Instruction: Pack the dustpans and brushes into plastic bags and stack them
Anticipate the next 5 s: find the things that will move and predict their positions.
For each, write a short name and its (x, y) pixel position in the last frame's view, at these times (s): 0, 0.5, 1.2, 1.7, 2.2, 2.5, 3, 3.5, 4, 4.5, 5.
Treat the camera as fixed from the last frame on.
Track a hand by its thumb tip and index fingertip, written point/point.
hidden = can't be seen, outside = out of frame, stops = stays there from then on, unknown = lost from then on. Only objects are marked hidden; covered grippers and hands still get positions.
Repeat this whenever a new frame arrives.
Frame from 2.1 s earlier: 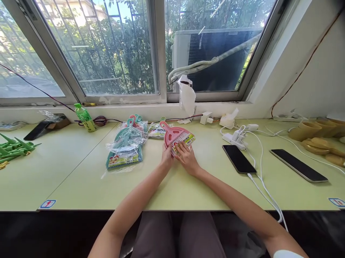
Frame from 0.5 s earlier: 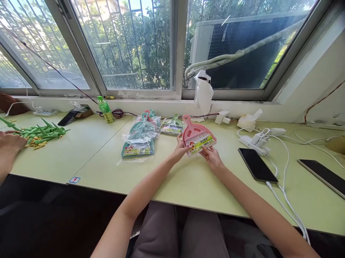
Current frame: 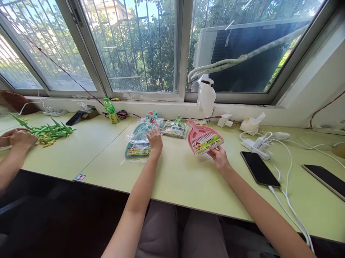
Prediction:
pink dustpan and brush set: (204, 139) (212, 138) (199, 146) (197, 145) (201, 139) (200, 139) (202, 137) (203, 136) (204, 135) (202, 136) (206, 133)
clear plastic bag: (143, 132) (167, 129) (172, 135) (179, 128) (179, 122) (182, 122) (189, 123) (200, 131) (203, 133) (202, 134) (206, 135)
left hand: (161, 135)/(162, 130) (158, 134)/(164, 136) (180, 145)/(177, 148) (179, 141)/(184, 140) (181, 136)/(166, 128) (186, 139)/(171, 126) (187, 143)/(182, 129) (196, 143)/(197, 138) (203, 149)/(202, 142) (201, 147)/(194, 136) (203, 148)/(198, 140)
right hand: (209, 146)/(211, 143) (216, 145)/(219, 143) (206, 149)/(208, 145) (205, 148)/(206, 144) (209, 146)/(210, 142) (207, 146)/(209, 143) (210, 145)/(211, 142) (210, 145)/(211, 142) (212, 144)/(214, 140) (208, 145)/(210, 141) (211, 144)/(214, 141)

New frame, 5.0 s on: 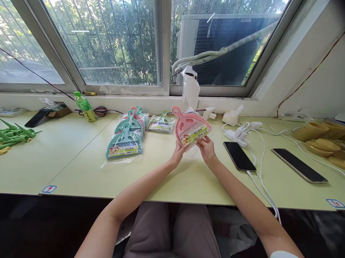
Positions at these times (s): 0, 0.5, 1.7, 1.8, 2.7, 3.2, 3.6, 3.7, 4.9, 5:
pink dustpan and brush set: (191, 127) (185, 133) (186, 138) (187, 141) (163, 129) (161, 124) stops
clear plastic bag: (191, 129) (185, 137) (186, 140) (187, 142) (163, 130) (161, 124) stops
black smartphone with white charging cable: (239, 156) (239, 156) (239, 156) (239, 156) (239, 156) (239, 156) (234, 150) (233, 149) (217, 168) (217, 168)
left hand: (189, 142)/(184, 135) (181, 143)/(178, 135) (181, 150)/(182, 144) (183, 149)/(183, 145) (149, 134)/(147, 128) (162, 138)/(162, 132) (163, 138)/(162, 131) (163, 138)/(162, 131) (167, 138)/(173, 130) (169, 138)/(175, 132)
right hand: (197, 138)/(200, 134) (199, 138)/(197, 139) (198, 138)/(199, 135) (197, 141)/(196, 140) (168, 139)/(170, 135) (184, 131)/(184, 129) (230, 156)/(241, 149) (230, 155)/(240, 148) (226, 166)/(222, 160) (236, 164)/(228, 166)

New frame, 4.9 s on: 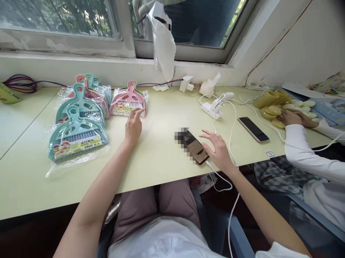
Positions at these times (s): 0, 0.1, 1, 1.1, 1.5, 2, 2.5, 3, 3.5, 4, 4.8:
left hand: (138, 120)/(145, 110) (141, 121)/(148, 113) (144, 121)/(146, 120) (145, 122)/(146, 122) (145, 121)/(147, 121) (143, 119)/(143, 111) (140, 121)/(145, 112) (141, 121)/(146, 115) (145, 122)/(147, 123) stops
right hand: (203, 144)/(199, 138) (211, 140)/(204, 143) (200, 146)/(199, 133) (203, 142)/(203, 131) (207, 143)/(202, 139) (204, 142)/(199, 139) stops

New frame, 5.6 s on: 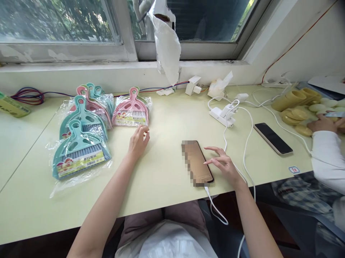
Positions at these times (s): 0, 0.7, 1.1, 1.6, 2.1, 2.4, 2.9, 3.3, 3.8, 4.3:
left hand: (148, 134)/(149, 132) (145, 134)/(146, 130) (146, 132)/(146, 128) (145, 134)/(147, 128) (147, 134)/(147, 127) (148, 134)/(150, 128) (146, 134)/(149, 127) stops
right hand: (211, 159)/(204, 164) (209, 160)/(204, 165) (209, 161)/(203, 165) (209, 161)/(203, 165) (210, 160)/(204, 165) (211, 160)/(204, 164) (210, 160)/(204, 165) (210, 159)/(204, 166) (209, 159)/(202, 156) (209, 159)/(203, 155)

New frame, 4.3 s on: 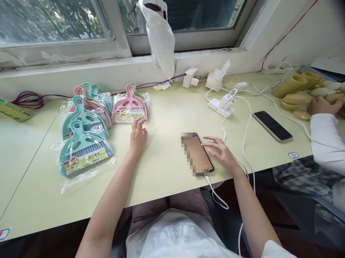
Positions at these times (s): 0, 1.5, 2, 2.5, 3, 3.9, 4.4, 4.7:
left hand: (144, 130)/(147, 121) (149, 131)/(153, 129) (151, 130)/(153, 130) (151, 130)/(153, 131) (152, 131)/(153, 132) (148, 130)/(150, 126) (146, 131)/(150, 123) (146, 131)/(149, 122)
right hand: (208, 150)/(202, 146) (201, 144)/(195, 139) (201, 144)/(195, 140) (200, 145)/(194, 143) (203, 147)/(197, 137) (204, 145)/(198, 135) (202, 144)/(198, 135) unknown

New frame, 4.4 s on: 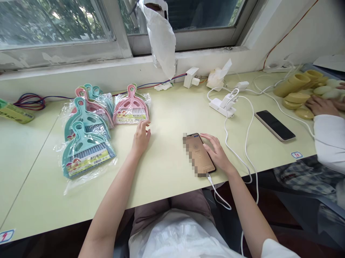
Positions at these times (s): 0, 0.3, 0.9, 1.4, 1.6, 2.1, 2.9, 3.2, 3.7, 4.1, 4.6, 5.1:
left hand: (147, 131)/(151, 124) (147, 131)/(151, 123) (146, 132)/(152, 124) (148, 132)/(153, 125) (149, 131)/(154, 126) (150, 131)/(155, 128) (150, 131)/(155, 130) stops

